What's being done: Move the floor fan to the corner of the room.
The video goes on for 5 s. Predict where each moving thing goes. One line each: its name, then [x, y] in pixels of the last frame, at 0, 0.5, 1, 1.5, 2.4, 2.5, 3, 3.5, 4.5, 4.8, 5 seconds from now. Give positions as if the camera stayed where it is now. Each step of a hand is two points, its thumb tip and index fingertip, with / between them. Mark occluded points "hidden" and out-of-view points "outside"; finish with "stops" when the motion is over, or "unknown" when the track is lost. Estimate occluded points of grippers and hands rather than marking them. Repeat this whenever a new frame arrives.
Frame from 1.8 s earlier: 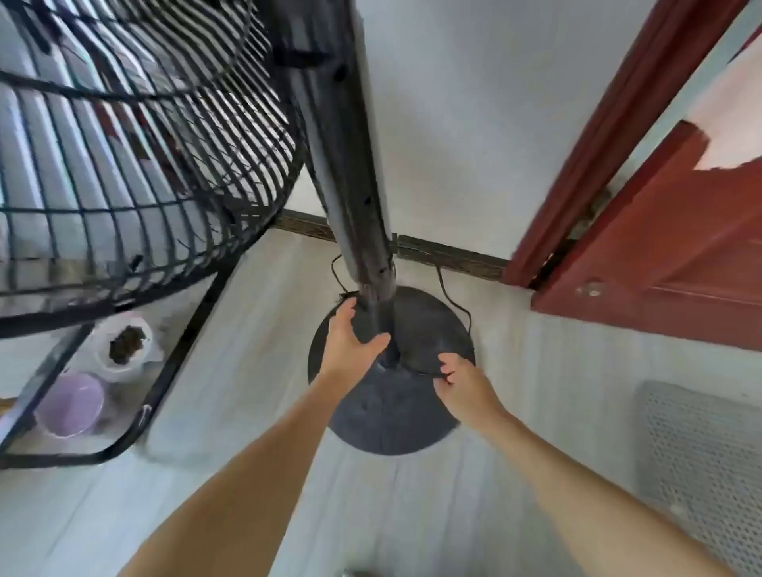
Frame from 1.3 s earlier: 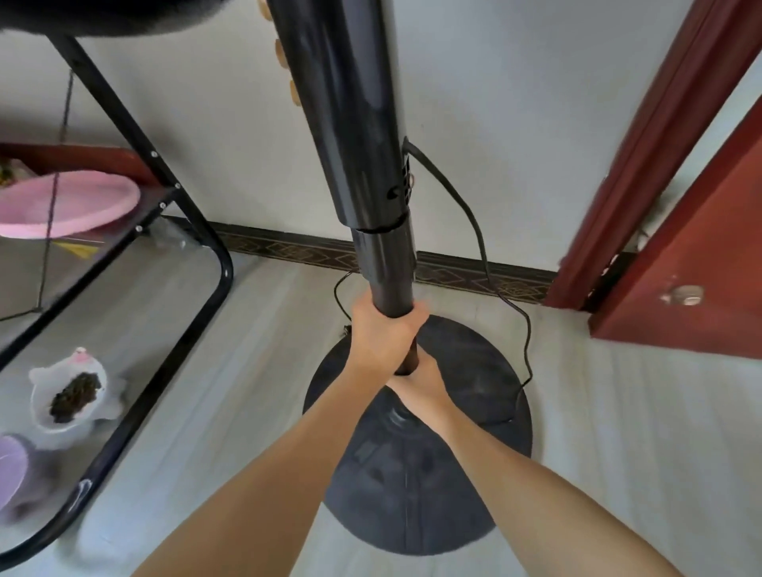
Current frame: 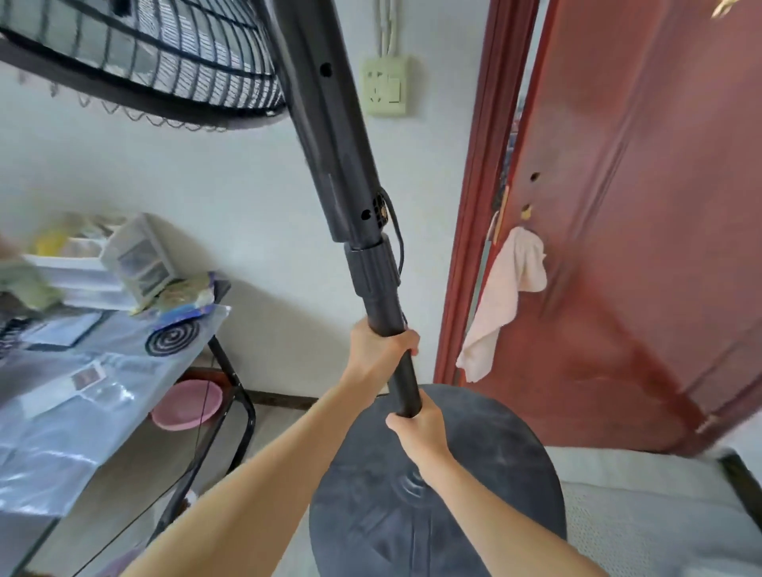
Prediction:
black pedestal floor fan: [371, 262] outside hidden hidden hidden hidden hidden hidden hidden hidden hidden
right hand: [390, 420]/[395, 408] outside unknown

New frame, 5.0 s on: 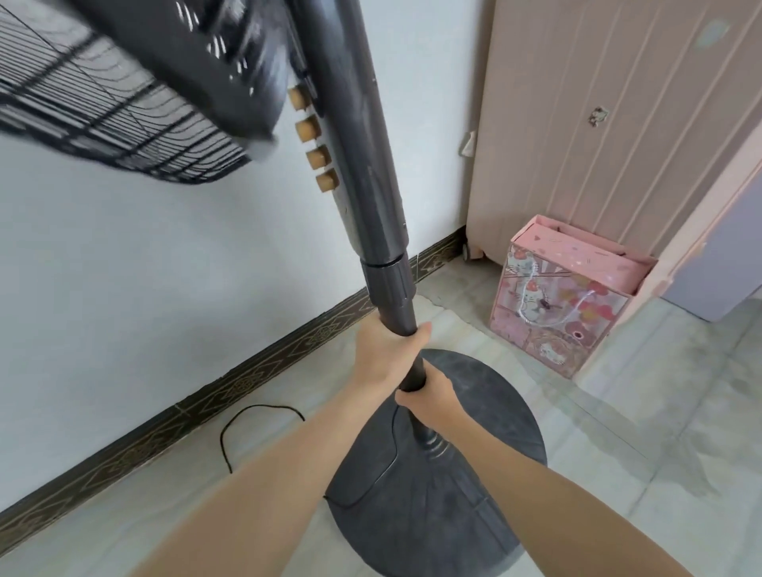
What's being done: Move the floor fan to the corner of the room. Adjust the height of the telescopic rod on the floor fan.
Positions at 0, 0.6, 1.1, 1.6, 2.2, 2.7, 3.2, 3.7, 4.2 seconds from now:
black pedestal floor fan: [388, 278] [426, 251] [422, 241] [428, 253] [437, 247] stops
left hand: [427, 323]/[412, 326] [466, 301]/[446, 309] [470, 294]/[446, 298] [436, 300]/[421, 276] [453, 255]/[449, 227] [474, 246]/[431, 222] [472, 249]/[428, 224] [474, 252]/[428, 226] [474, 251]/[422, 223]
right hand: [397, 394]/[398, 375] [416, 361]/[428, 348] [422, 341]/[430, 325] [427, 330]/[437, 311] [412, 292]/[424, 272] [412, 297]/[425, 285] [417, 308]/[426, 298] stops

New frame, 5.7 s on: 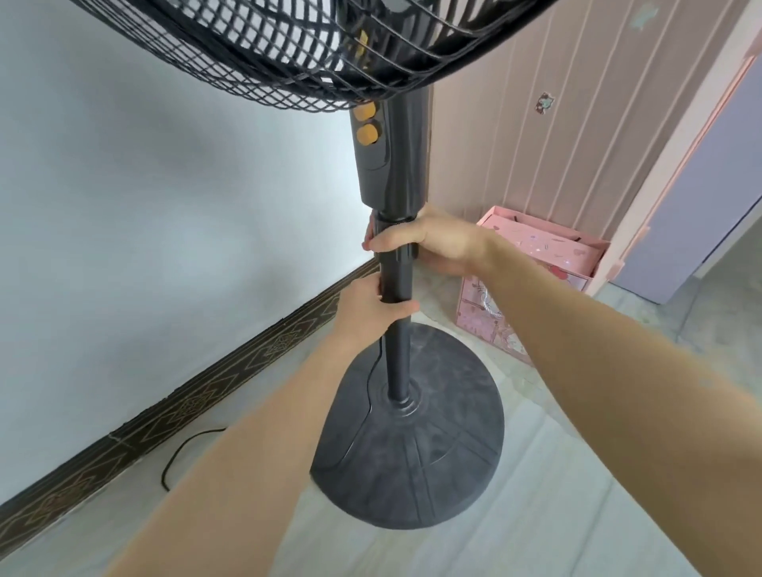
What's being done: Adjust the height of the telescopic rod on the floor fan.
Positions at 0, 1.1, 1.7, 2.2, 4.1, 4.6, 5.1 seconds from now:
black pedestal floor fan: [395, 232] [395, 230] [396, 231] [394, 230] [398, 211] [407, 208] [403, 213]
left hand: [419, 302]/[405, 295] [420, 306]/[407, 293] [421, 307]/[409, 291] [421, 305]/[406, 293] [428, 247]/[415, 233] [440, 239]/[420, 222] [437, 251]/[423, 241]
right hand: [365, 253]/[371, 243] [376, 234]/[378, 213] [389, 249]/[395, 206] [370, 238]/[387, 222] unknown

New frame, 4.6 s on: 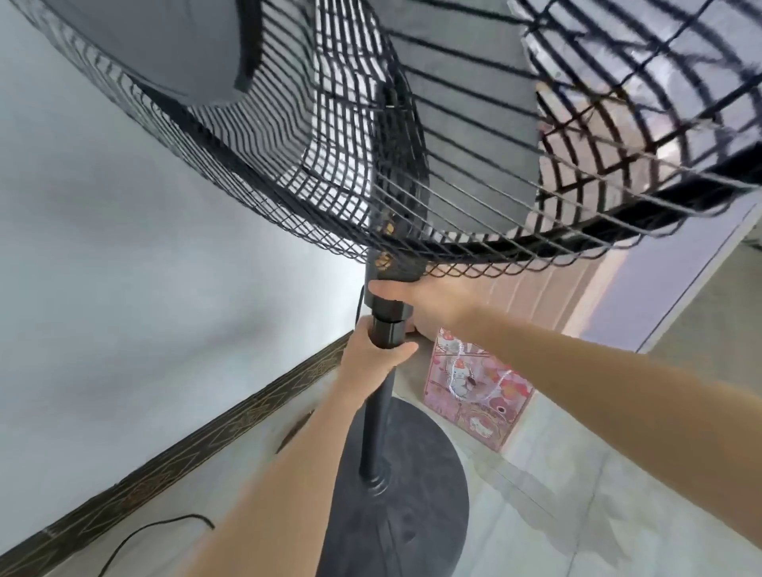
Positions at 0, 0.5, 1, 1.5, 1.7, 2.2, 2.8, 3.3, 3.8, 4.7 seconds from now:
black pedestal floor fan: [388, 315] [385, 324] [383, 329] [383, 327] [383, 322] [392, 297] [390, 296] [394, 295] [400, 248] [396, 262]
left hand: [416, 346]/[399, 328] [413, 355]/[401, 343] [397, 362]/[393, 359] [400, 363]/[394, 360] [398, 365]/[392, 363] [404, 368]/[400, 365] [403, 369]/[396, 368] [401, 374]/[395, 372] [402, 374]/[396, 372] [417, 353]/[389, 326]

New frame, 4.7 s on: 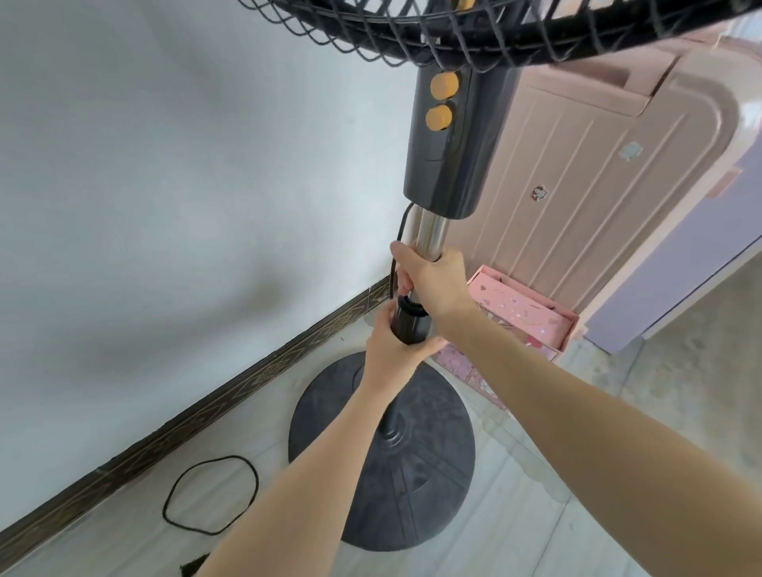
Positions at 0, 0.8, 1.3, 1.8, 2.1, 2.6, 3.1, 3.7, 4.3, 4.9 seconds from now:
black pedestal floor fan: [429, 244] [448, 196] [460, 180] [449, 180] [450, 180] [445, 181] [451, 182] [451, 185] [449, 188] [452, 192]
left hand: [443, 337]/[416, 308] [430, 341]/[422, 335] [437, 330]/[425, 320] [448, 331]/[400, 296] [437, 316]/[427, 289] [383, 303]/[386, 293] [461, 301]/[433, 294] [471, 319]/[438, 292] [448, 318]/[435, 295] [421, 326]/[409, 312]
right hand: [395, 251]/[410, 276] [408, 210]/[413, 203] [417, 195]/[431, 198] [413, 199]/[432, 200] [410, 201]/[431, 204] [406, 204]/[429, 205] [409, 205]/[433, 209] [409, 209]/[431, 214] stops

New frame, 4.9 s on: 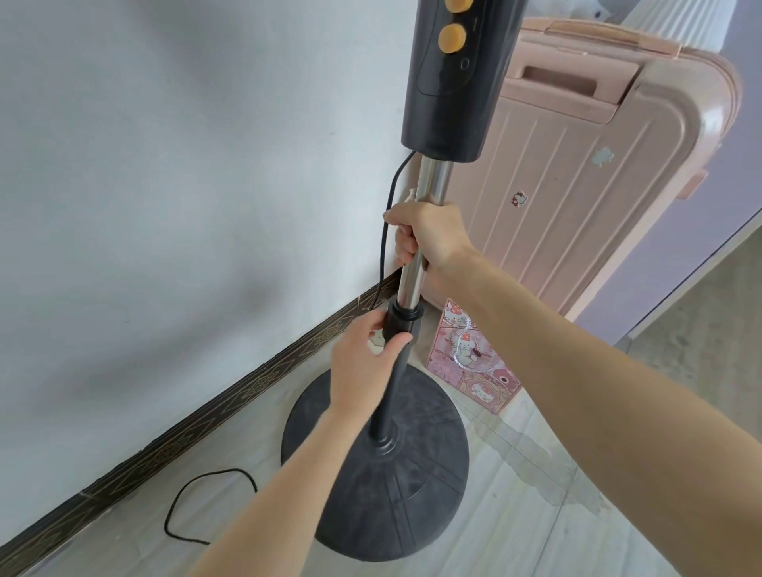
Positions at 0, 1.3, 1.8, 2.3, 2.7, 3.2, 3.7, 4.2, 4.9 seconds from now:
left hand: [406, 333]/[394, 319] [426, 327]/[407, 311] [413, 344]/[400, 312] [425, 325]/[407, 304] [426, 338]/[415, 323] [410, 338]/[408, 307] [429, 317]/[413, 303] [430, 328]/[419, 316] [425, 344]/[420, 324]
right hand: [388, 220]/[409, 226] [389, 269]/[398, 277] [382, 269]/[409, 276] [386, 264]/[409, 267] [380, 256]/[402, 261] [383, 255]/[407, 261] [384, 256]/[408, 262] [389, 264]/[417, 269] [382, 275]/[411, 279]

